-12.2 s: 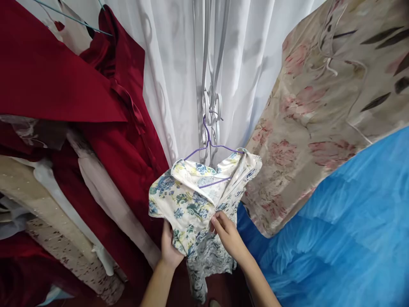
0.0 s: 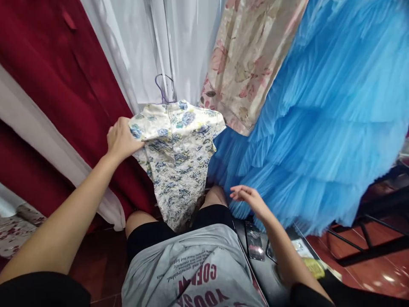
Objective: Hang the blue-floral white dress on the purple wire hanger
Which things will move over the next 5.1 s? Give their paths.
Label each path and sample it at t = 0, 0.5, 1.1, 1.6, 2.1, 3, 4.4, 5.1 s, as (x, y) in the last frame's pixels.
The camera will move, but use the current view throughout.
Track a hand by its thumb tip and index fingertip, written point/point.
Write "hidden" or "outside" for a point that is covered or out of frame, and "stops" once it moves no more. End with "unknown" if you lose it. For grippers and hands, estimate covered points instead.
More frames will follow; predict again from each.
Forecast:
blue-floral white dress: (179, 160) (179, 162) (172, 165) (171, 164) (175, 181) (202, 194) (174, 163) (172, 177)
purple wire hanger: (168, 101) (172, 108) (164, 106) (164, 106) (164, 106) (164, 106) (156, 102) (137, 123)
left hand: (148, 138)/(132, 122) (145, 146)/(136, 125) (152, 122)/(157, 110) (143, 110)/(147, 113) unknown
right hand: (237, 189)/(231, 190) (225, 179)/(220, 180) (162, 118)/(163, 125) (168, 137)/(173, 141) (185, 176)/(188, 178) (219, 147)/(220, 142) (186, 107)/(184, 110) (156, 137)/(153, 135)

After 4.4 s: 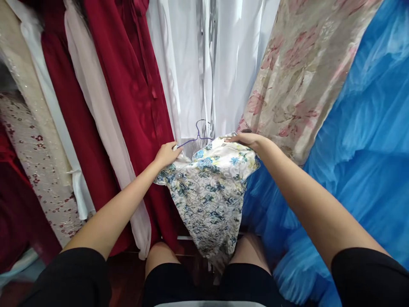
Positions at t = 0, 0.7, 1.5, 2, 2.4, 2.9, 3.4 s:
blue-floral white dress: (208, 196) (205, 214) (186, 234) (205, 204) (213, 206) (206, 205) (206, 208)
purple wire hanger: (199, 141) (183, 156) (200, 149) (213, 144) (216, 154) stops
right hand: (224, 144)/(223, 147) (199, 174)/(196, 171) (243, 169)/(240, 175) (253, 155)/(251, 158) (268, 179)/(271, 174) (208, 214)/(210, 217) (221, 219)/(222, 226)

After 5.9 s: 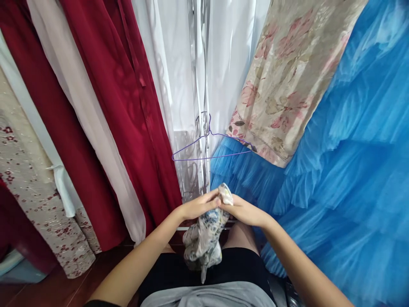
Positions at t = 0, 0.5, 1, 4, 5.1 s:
blue-floral white dress: (208, 230) (215, 214) (193, 191) (200, 204) (203, 186)
left hand: (222, 202)/(230, 195) (185, 209)/(182, 211) (181, 157)/(179, 157) (191, 203)/(193, 200) (218, 223)/(215, 228)
right hand: (216, 203)/(218, 209) (235, 172)/(236, 178) (228, 164)/(224, 165) (216, 208)/(217, 211) (205, 179)/(209, 189)

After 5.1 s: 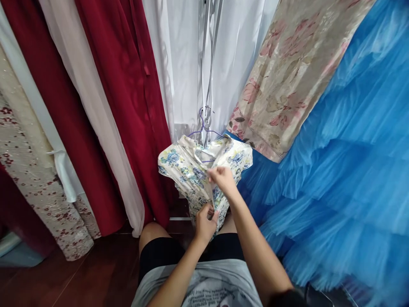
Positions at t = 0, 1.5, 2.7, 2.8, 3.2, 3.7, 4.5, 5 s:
blue-floral white dress: (203, 177) (213, 192) (209, 191) (207, 190) (203, 185) (198, 189) (160, 235) (196, 190)
purple wire hanger: (204, 138) (204, 138) (204, 138) (204, 138) (204, 138) (204, 138) (171, 183) (218, 136)
left hand: (216, 211)/(213, 216) (184, 163)/(187, 168) (194, 175)/(191, 180) (192, 173)/(188, 178) (158, 158)/(157, 159) (176, 138)/(175, 132) (196, 144)/(195, 135) unknown
right hand: (206, 170)/(210, 179) (206, 181)/(209, 181) (224, 141)/(225, 142) (218, 141)/(220, 142) (224, 139)/(225, 141) (235, 145)/(236, 150) (209, 175)/(202, 145) (243, 160)/(246, 154)

